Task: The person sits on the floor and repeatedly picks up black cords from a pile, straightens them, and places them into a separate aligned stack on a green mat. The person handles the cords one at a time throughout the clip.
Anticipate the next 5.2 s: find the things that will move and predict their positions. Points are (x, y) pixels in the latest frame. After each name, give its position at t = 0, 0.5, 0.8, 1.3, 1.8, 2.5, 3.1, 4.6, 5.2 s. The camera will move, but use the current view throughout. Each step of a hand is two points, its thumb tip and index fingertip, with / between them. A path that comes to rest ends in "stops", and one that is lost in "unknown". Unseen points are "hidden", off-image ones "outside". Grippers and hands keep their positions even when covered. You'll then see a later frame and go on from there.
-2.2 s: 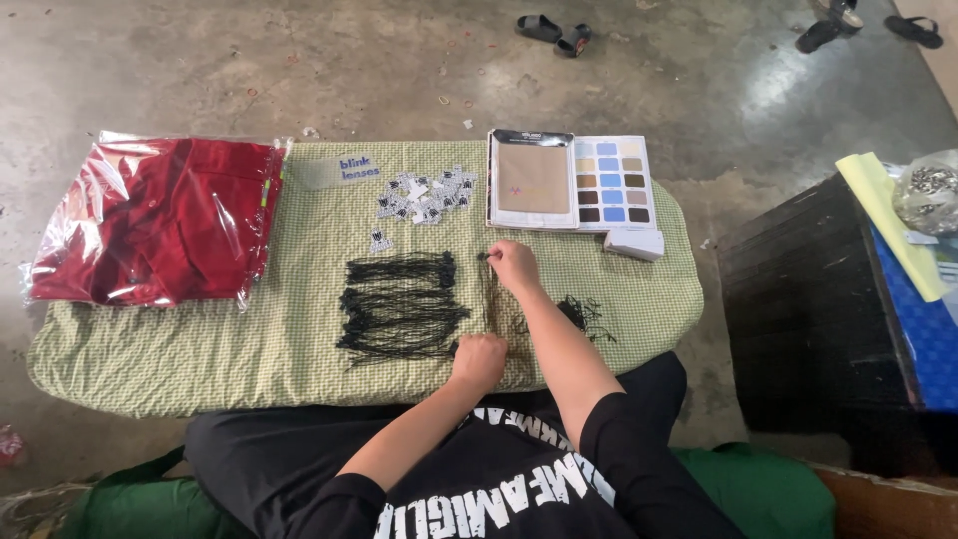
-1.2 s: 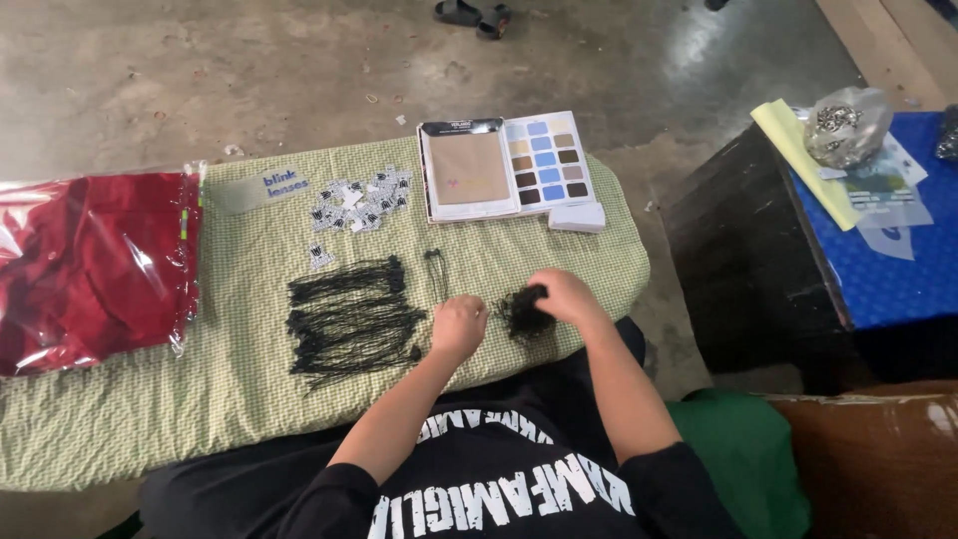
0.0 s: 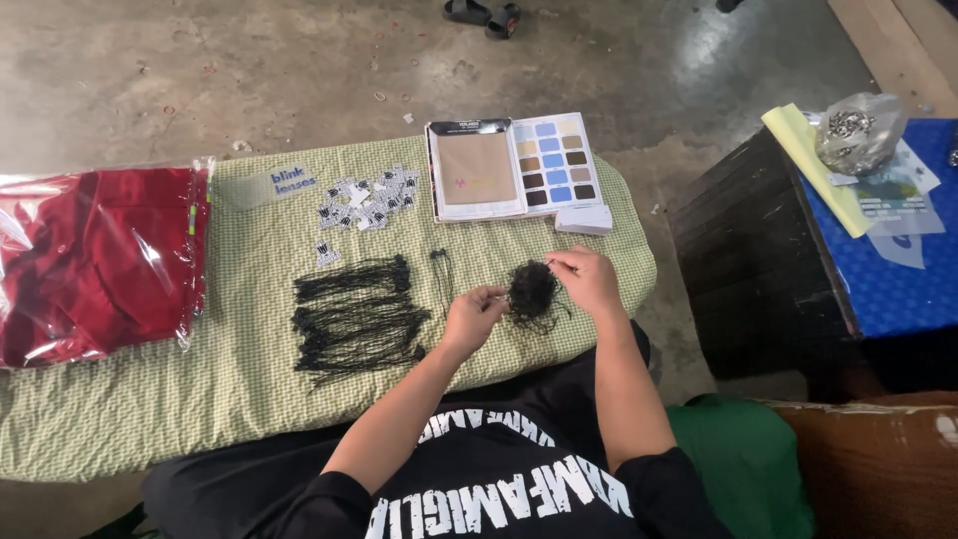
black tag cord: hidden hidden (539, 282) (522, 306) (469, 302) (451, 291) stops
black tag cord: hidden hidden hidden hidden hidden hidden hidden (572, 264) (497, 297)
left hand: (503, 308)/(503, 296) (505, 312)/(506, 304) (503, 311)/(505, 305) (533, 326)/(532, 309) (425, 340)/(426, 336) (474, 350)/(468, 353) (471, 351)/(465, 348) (498, 332)/(495, 328) (492, 325)/(495, 323)
right hand: (556, 262)/(547, 257) (564, 266)/(557, 257) (579, 259)/(573, 252) (524, 313)/(518, 314) (513, 269)/(511, 264) (451, 247)/(446, 245) (447, 247)/(444, 238) (586, 239)/(585, 227) (506, 273)/(509, 262)

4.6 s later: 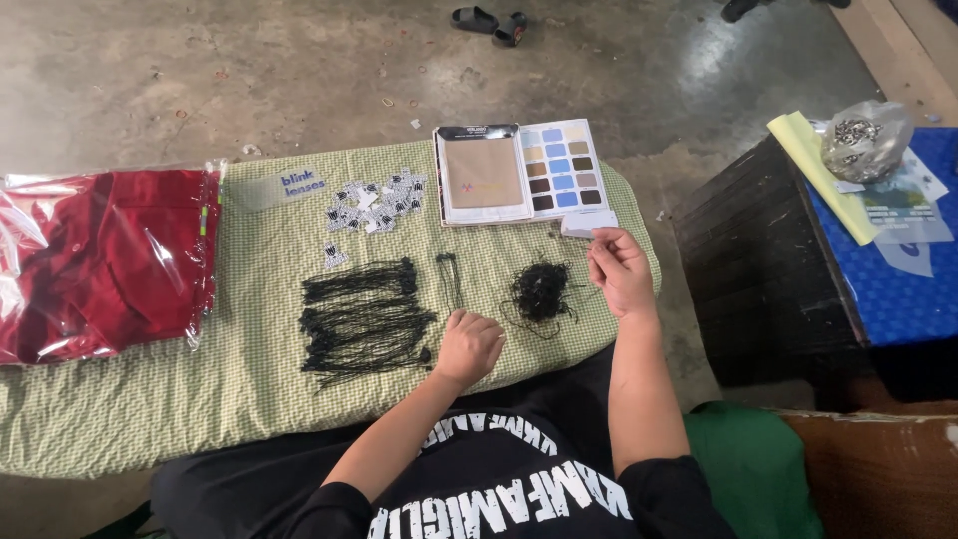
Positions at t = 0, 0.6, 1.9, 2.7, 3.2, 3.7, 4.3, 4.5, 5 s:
black tag cord: (579, 271) (504, 303) (450, 306) (442, 300) (438, 301) (442, 297) (455, 292) stops
left hand: (505, 338)/(502, 334) (499, 331)/(501, 329) (480, 331)/(449, 285) (445, 358)/(447, 356) (451, 362)/(450, 364) (455, 358)/(453, 363) (469, 356)/(463, 360) (484, 354)/(475, 363) (499, 338)/(501, 331)
right hand: (594, 247)/(593, 235) (514, 280)/(517, 269) (454, 286)/(436, 281) (456, 248)/(449, 243) (432, 256)/(429, 254) (436, 256)/(433, 255) (490, 244)/(488, 234) (509, 292)/(509, 281) (520, 277)/(525, 285)

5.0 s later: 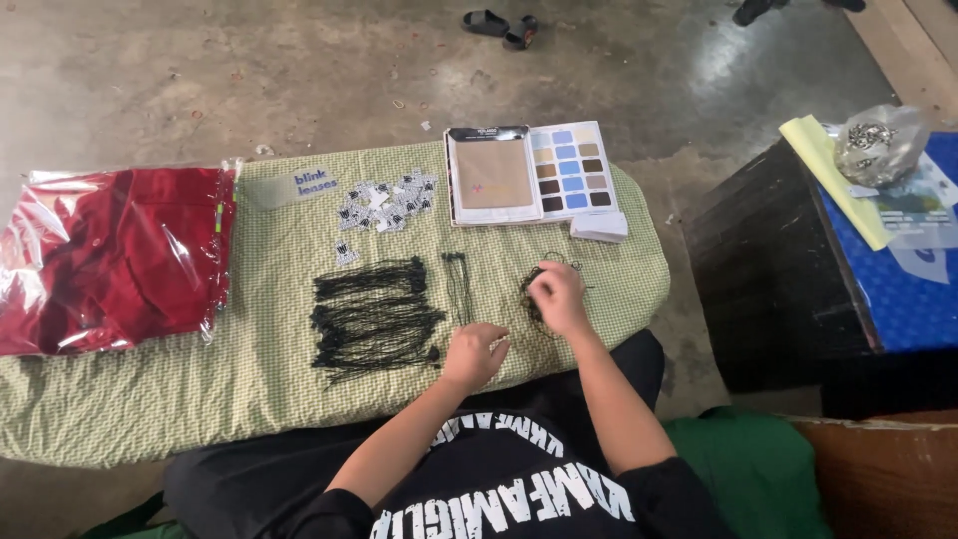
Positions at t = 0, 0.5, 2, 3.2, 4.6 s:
left hand: (507, 340)/(508, 333) (521, 339)/(510, 298) (459, 356)/(460, 356) (485, 356)/(478, 357) (509, 352)/(505, 348)
right hand: (528, 280)/(532, 287) (537, 309)/(536, 312) (504, 252)/(497, 249) (472, 255)/(464, 249) (603, 254)/(601, 244)

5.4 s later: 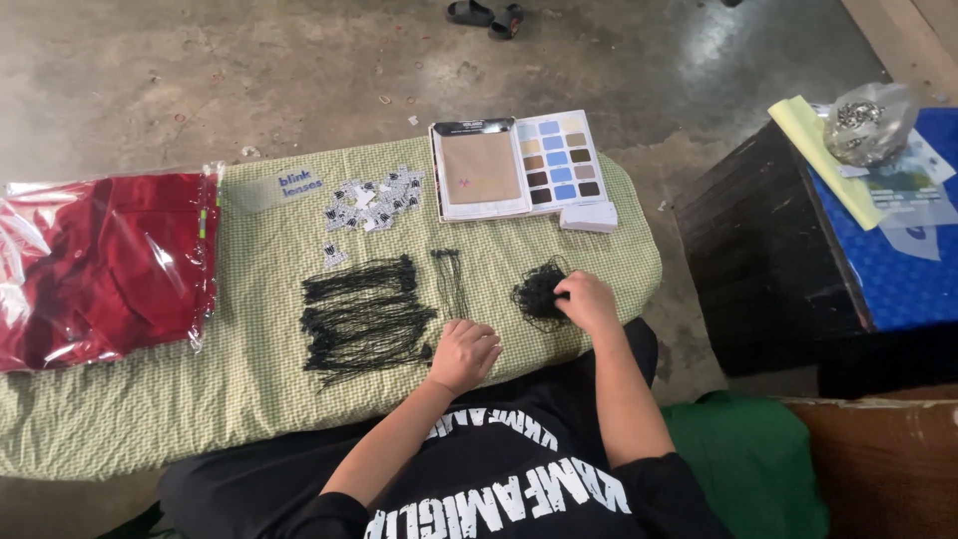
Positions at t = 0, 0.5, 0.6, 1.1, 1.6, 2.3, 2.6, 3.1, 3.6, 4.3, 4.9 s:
tangled bunch of black cords: (542, 293) (556, 289) (557, 286) (547, 285) (550, 300) (565, 275) stops
black tag cord: hidden hidden hidden hidden hidden hidden (532, 311) (506, 315) (491, 323) (476, 297) (464, 289)
left hand: (502, 348)/(498, 343) (502, 350)/(498, 345) (501, 350)/(498, 346) (501, 349)/(498, 345) (502, 349)/(498, 345) (504, 350)/(500, 346) (503, 351)/(500, 345) (506, 336)/(493, 314) (472, 332)/(474, 330) (470, 351)/(470, 353) (477, 347)/(473, 353)
right hand: (557, 301)/(556, 295) (585, 261)/(586, 255) (594, 251)/(591, 249) (580, 271)/(574, 265) (583, 259)/(575, 252) (577, 273)/(575, 260) (539, 297)/(540, 288) (504, 328)/(504, 329) (519, 320)/(515, 324) (478, 253)/(483, 243) (460, 249)/(460, 247)

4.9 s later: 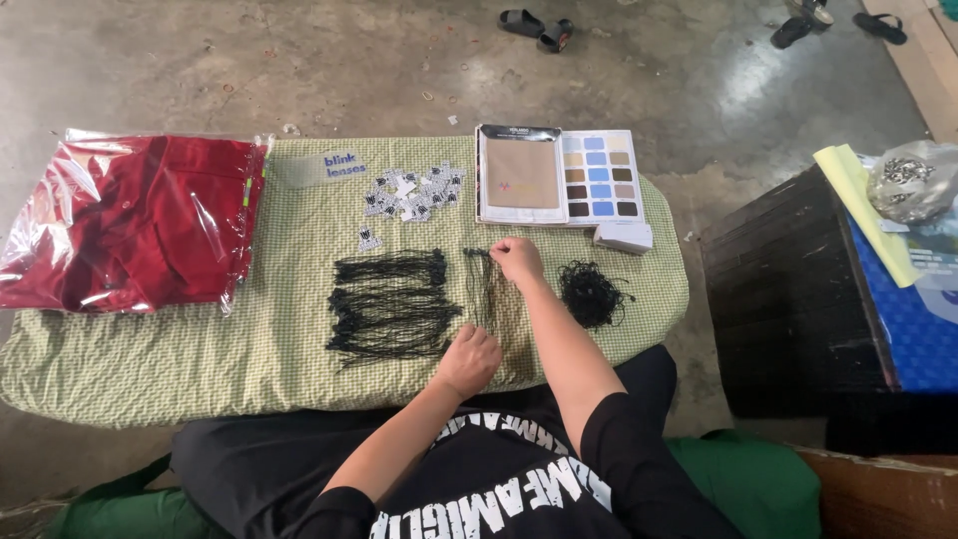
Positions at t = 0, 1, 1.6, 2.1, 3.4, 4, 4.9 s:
tangled bunch of black cords: (590, 295) (590, 295) (590, 295) (582, 308) (568, 303) stops
black tag cord: hidden hidden hidden hidden (612, 286) (595, 305) (592, 287)
left hand: (495, 352)/(490, 357) (509, 369)/(501, 351) (516, 386)/(509, 370) (522, 359)/(519, 349) (527, 298)/(524, 291) (575, 319)/(576, 285) (563, 288)/(559, 274)
right hand: (491, 252)/(491, 250) (496, 254)/(493, 255) (525, 250)/(524, 247) (566, 302)/(567, 296) (641, 270)/(635, 263) (626, 283)/(620, 278) (604, 285)/(615, 288)

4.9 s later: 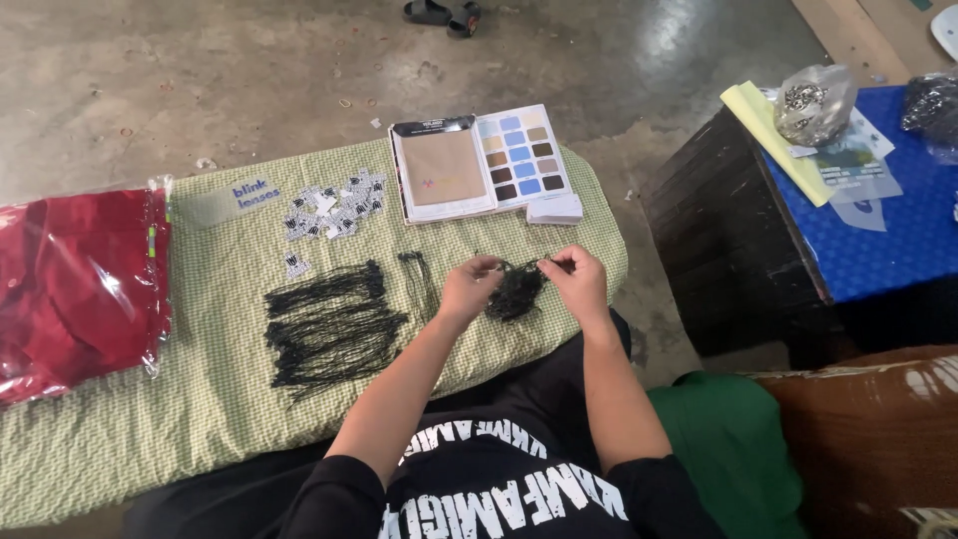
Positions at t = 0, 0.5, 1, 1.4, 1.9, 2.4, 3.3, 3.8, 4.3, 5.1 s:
black tag cord: (530, 266) (531, 264) (522, 268) (532, 259) (536, 252) (547, 248) (488, 270) (419, 297) (419, 295) (426, 292)
left hand: (501, 274)/(497, 261) (499, 285)/(503, 279) (523, 275)/(516, 250) (514, 283)/(506, 261) (508, 279)/(512, 275) (516, 276)/(511, 255) (456, 311)/(455, 307) (412, 346)/(407, 347) (423, 347)/(424, 355) (437, 348)/(422, 358)
right hand: (540, 263)/(552, 264) (544, 250)/(541, 249) (530, 256)/(527, 251) (546, 247)/(541, 240) (564, 230)/(562, 225) (555, 232)/(552, 223) (516, 234)/(516, 228) (429, 250)/(425, 242) (407, 252)/(407, 255) (415, 249)/(413, 243)

